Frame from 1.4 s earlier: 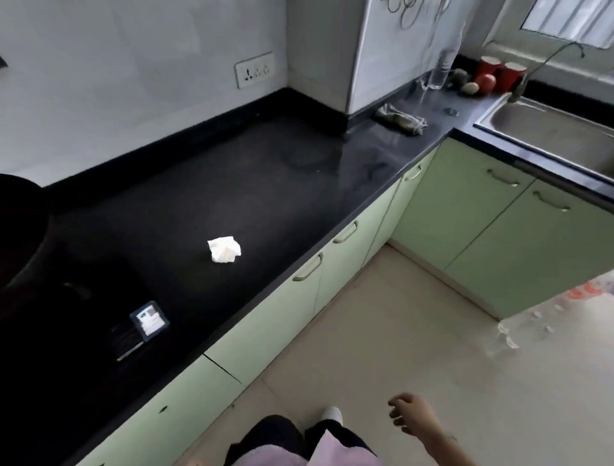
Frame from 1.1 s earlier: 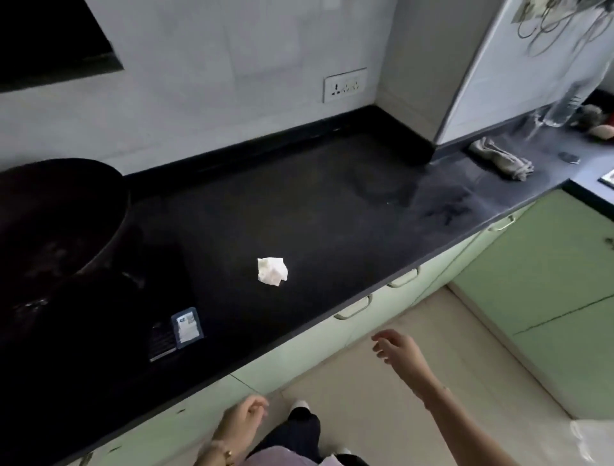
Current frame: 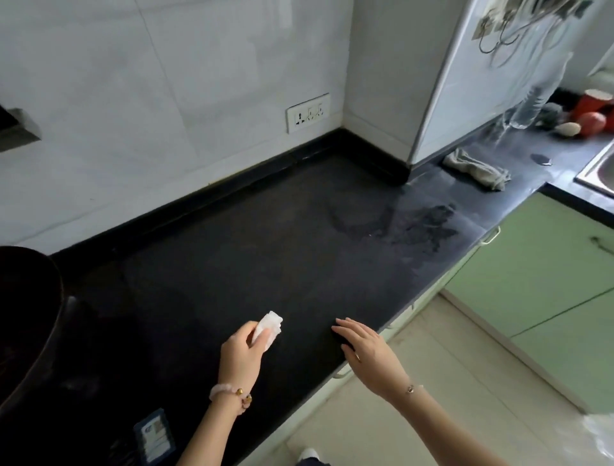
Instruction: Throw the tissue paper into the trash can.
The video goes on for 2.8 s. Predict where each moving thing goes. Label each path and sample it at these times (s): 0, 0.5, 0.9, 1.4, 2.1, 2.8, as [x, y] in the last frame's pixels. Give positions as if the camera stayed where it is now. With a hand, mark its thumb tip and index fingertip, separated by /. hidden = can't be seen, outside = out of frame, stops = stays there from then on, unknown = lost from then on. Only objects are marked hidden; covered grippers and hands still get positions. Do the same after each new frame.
crumpled white tissue: [268, 329] [459, 379] outside outside outside outside
left hand: [270, 328]/[260, 346] [477, 379]/[453, 390] outside outside outside outside
right hand: [343, 339]/[331, 320] outside outside outside outside outside

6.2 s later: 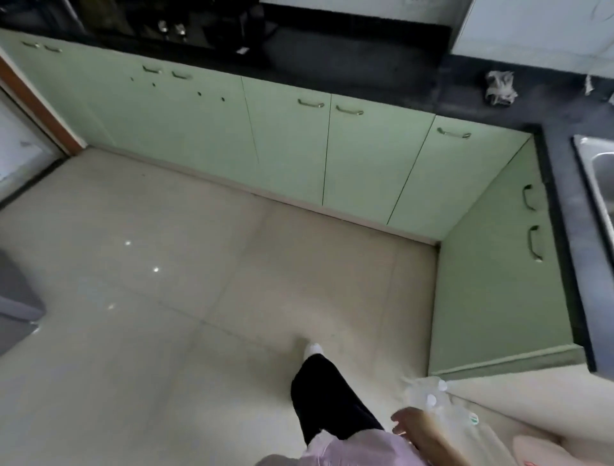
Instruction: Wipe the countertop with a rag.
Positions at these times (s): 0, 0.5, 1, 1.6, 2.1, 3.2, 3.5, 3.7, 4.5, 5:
gray cloth rag: [500, 87] [500, 87] [500, 87] [500, 87] [499, 79] [496, 94] [508, 108] [541, 118] [601, 139] [601, 133]

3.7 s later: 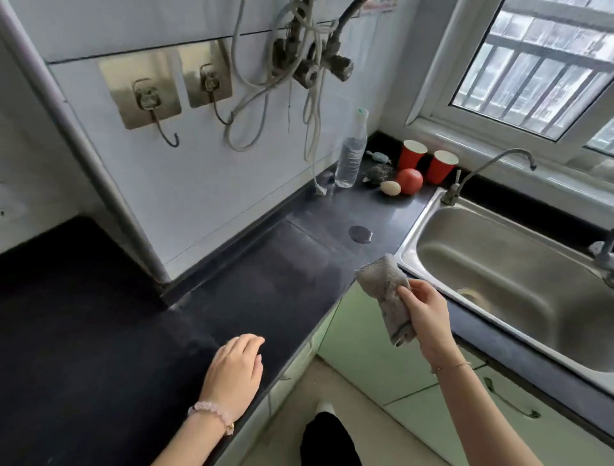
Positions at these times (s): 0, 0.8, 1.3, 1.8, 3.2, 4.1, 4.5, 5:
gray cloth rag: [389, 295] [392, 237] [372, 222] [364, 230] [354, 232] [339, 225] [315, 256] [345, 221]
left hand: [259, 368]/[264, 353] [319, 277]/[315, 261] [314, 273]/[307, 271] [311, 276]/[309, 265] [266, 302]/[259, 283] stops
right hand: [399, 288]/[395, 283] [405, 236]/[404, 235] [376, 221]/[373, 213] [370, 235]/[363, 222] [360, 232]/[353, 225] [340, 224]/[335, 217] [330, 263]/[317, 255] [340, 223]/[337, 213]

